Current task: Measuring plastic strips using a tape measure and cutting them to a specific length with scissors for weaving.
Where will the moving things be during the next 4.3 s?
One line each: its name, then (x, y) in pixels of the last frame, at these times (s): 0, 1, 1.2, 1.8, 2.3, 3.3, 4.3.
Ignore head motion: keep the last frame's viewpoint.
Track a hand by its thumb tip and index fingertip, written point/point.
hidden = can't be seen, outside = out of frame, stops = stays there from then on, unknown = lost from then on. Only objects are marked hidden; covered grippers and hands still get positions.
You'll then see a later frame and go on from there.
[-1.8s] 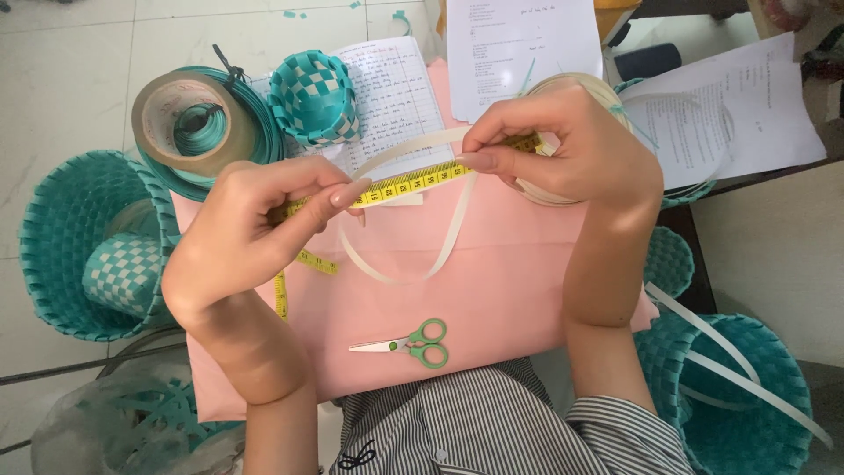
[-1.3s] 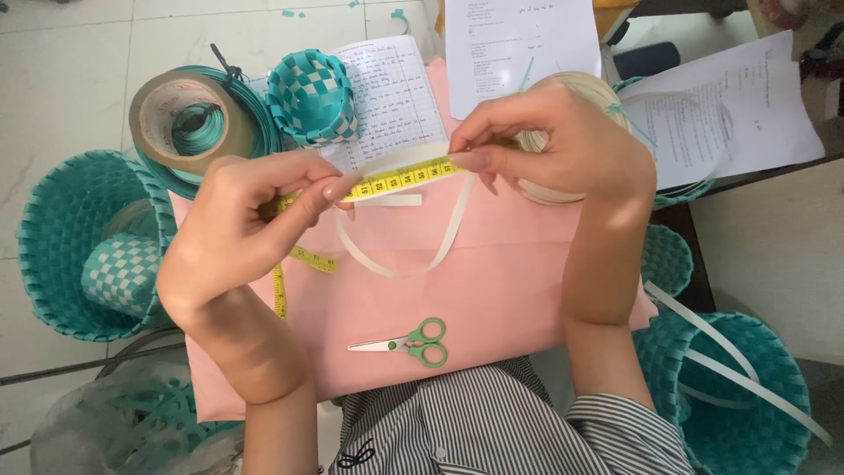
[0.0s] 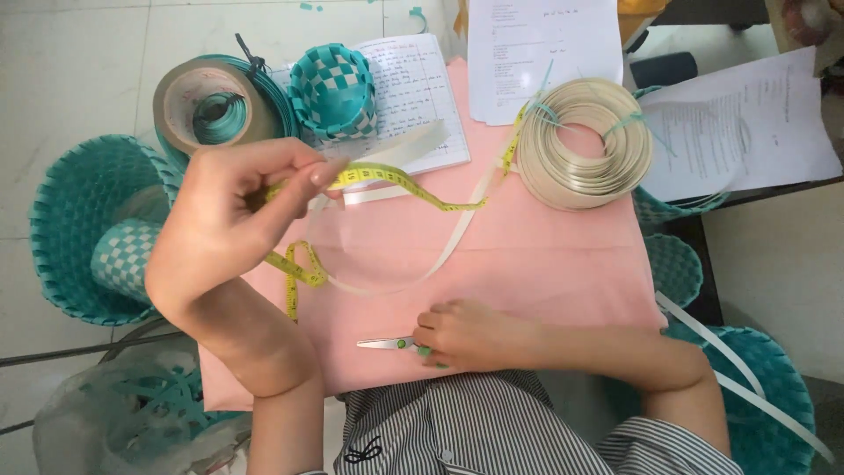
yellow tape measure: (353, 175) (472, 201) (492, 207) (490, 219) (506, 219) (497, 204) (475, 212)
green-handled scissors: (406, 343) (470, 307) (477, 289) (479, 285) (480, 285) (482, 285) (480, 275)
cream plastic strip: (389, 153) (451, 146) (455, 147) (452, 150) (462, 152) (450, 146) (453, 154)
left hand: (317, 179)/(333, 183) (452, 205)/(451, 208) (470, 210)/(465, 211) (470, 217)/(471, 224) (475, 220)/(471, 230) (457, 217)/(483, 211) (433, 231)/(441, 241)
right hand: (429, 359)/(426, 339) (464, 319)/(464, 289) (456, 328)/(455, 289) (457, 329)/(461, 299) (462, 328)/(461, 296) (461, 323)/(463, 293) (462, 311)/(460, 278)

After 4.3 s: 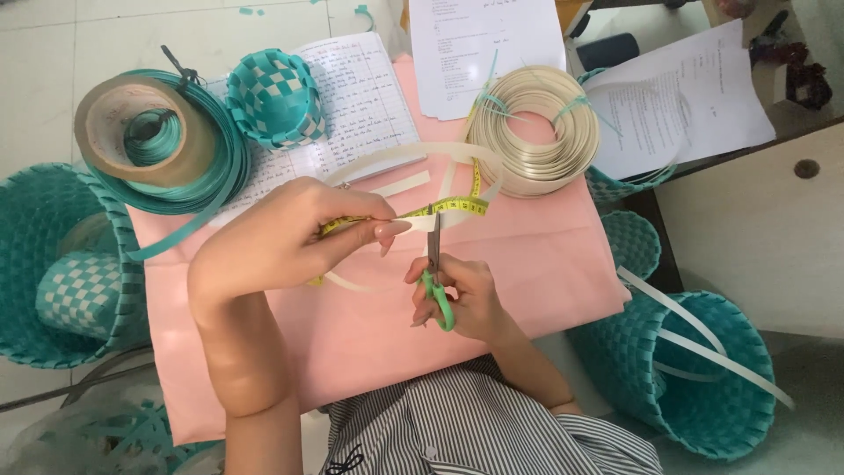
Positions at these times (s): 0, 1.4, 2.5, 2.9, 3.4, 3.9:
yellow tape measure: (411, 214) (417, 223) (419, 227) (417, 228) (420, 232) (420, 237)
left hand: (370, 237)/(380, 247) (378, 247)/(383, 256) (377, 248)/(385, 260) (374, 248)/(382, 260) (382, 251)/(386, 262) (377, 258)/(384, 270)

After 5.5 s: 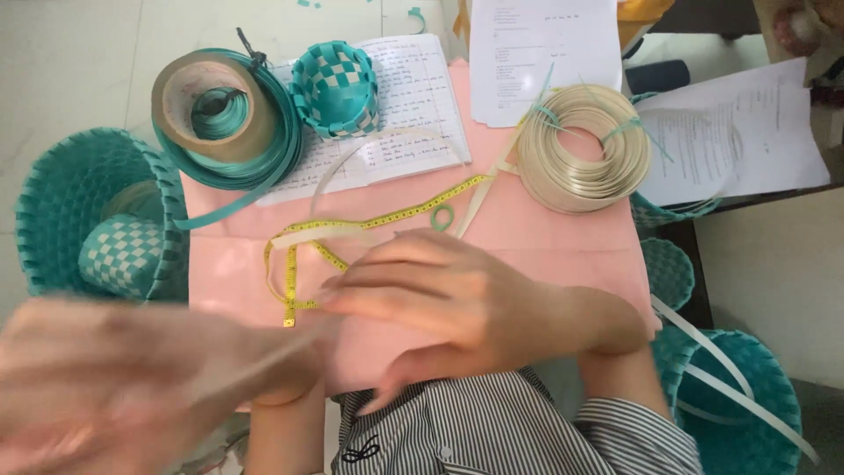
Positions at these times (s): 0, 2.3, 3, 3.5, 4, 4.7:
cream plastic strip: (264, 363) outside hidden hidden hidden hidden
long cream plastic strip: (472, 211) (472, 211) (472, 211) (472, 211) (435, 270) (421, 332)
right hand: (379, 399)/(330, 293) (727, 104)/(722, 99) (694, 95)/(688, 91) (433, 180)/(436, 174) (495, 150)/(488, 157) (445, 229)/(450, 225)

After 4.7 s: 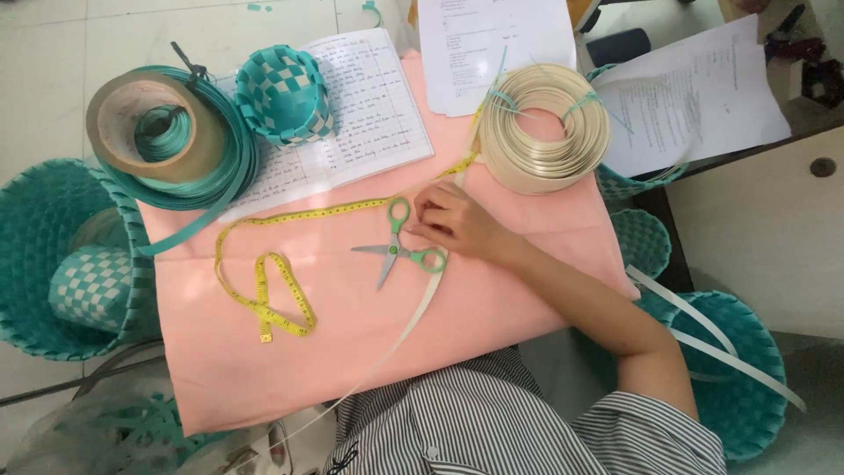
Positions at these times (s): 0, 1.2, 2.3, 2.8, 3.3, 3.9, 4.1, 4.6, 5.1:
yellow tape measure: (277, 219) (277, 219) (277, 219) (277, 219) (277, 219) (298, 176) (306, 190) (337, 191) (337, 191)
long cream plastic strip: (402, 336) (394, 344) (405, 301) (403, 329) (404, 302) (506, 327) (480, 288) (469, 322) (490, 208)
left hand: (162, 422)/(152, 418) (112, 415)/(126, 441) (193, 370)/(196, 379) (195, 394)/(197, 414) (181, 447)/(168, 460) (259, 418)/(258, 359) (275, 373)/(266, 329) (389, 298)/(382, 250) (277, 299)/(271, 284)
right hand: (416, 229)/(420, 225) (606, 278)/(615, 273) (608, 289)/(607, 277) (535, 226)/(512, 222) (501, 129)/(461, 112) (439, 101)/(459, 104) (420, 122)/(427, 109) (396, 275)/(405, 260) (748, 117)/(712, 97)

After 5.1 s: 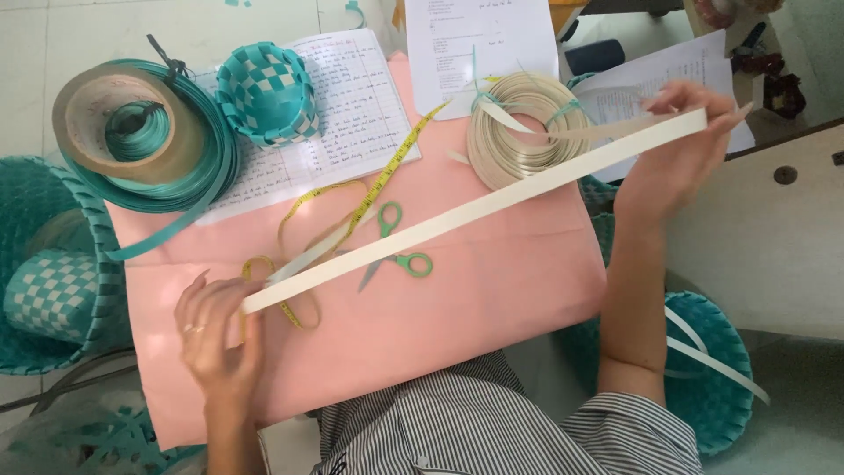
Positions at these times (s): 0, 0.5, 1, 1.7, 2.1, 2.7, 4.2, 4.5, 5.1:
long cream plastic strip: (475, 208) (285, 36) (349, 54) (266, 263) (270, 259) (257, 225) (255, 237) stops
left hand: (256, 302)/(250, 287) (174, 283)/(186, 260) (314, 177)/(330, 183) (351, 204)/(352, 188) (359, 210)/(363, 194) (363, 220)/(352, 216) (367, 217)/(352, 218) (374, 215)/(357, 215) (365, 219)/(351, 222)
right hand: (717, 123)/(684, 104) (616, 86)/(580, 94) (476, 134)/(454, 134) (383, 202)/(394, 163) (386, 207)/(383, 169) (389, 203)/(385, 179) (394, 202)/(378, 181) (395, 203)/(382, 185) (388, 214)/(379, 183)

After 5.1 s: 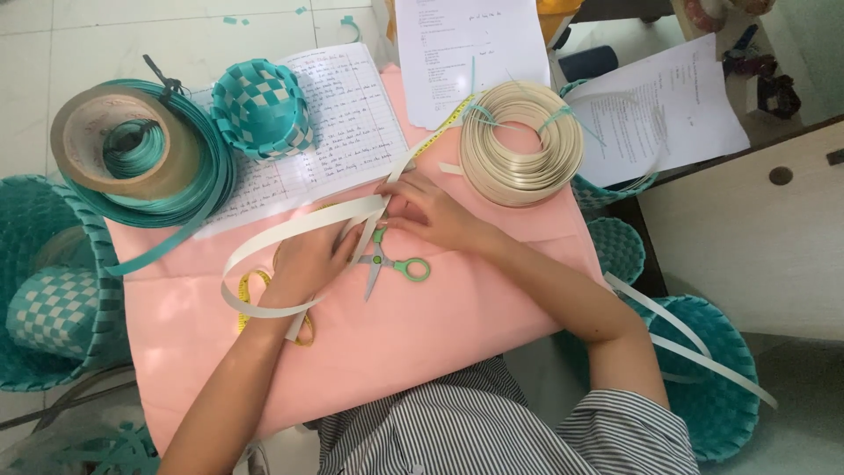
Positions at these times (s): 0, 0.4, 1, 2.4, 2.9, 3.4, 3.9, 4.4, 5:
long cream plastic strip: (253, 244) (293, 266) (218, 434) (170, 342) (189, 349) (192, 356) (178, 339) (185, 323) (189, 328)
small teal and white checkered basket: (262, 110) (262, 110) (262, 110) (218, 119) (381, 43) (469, 39) (489, 44) stops
coil of teal plastic strip: (146, 156) (146, 156) (146, 156) (146, 156) (146, 156) (146, 156) (148, 160) (134, 169) (134, 173)
brown packing tape roll: (124, 141) (124, 141) (124, 141) (124, 141) (124, 141) (124, 141) (126, 148) (111, 156) (108, 160)
left hand: (363, 229)/(350, 231) (365, 230)/(362, 217) outside (30, 207)/(45, 190) (59, 193)/(71, 203) (52, 192)/(63, 180) (67, 190)/(82, 154) (45, 198)/(70, 171) (41, 203)/(65, 176)
right hand: (386, 223)/(376, 193) (387, 221)/(382, 201) (410, 192)/(402, 202) (202, 167)/(191, 95) (361, 53)/(392, 20) (429, 52)/(466, 14) (210, 109)/(213, 96) (191, 144)/(185, 134) (312, 166)/(296, 118)

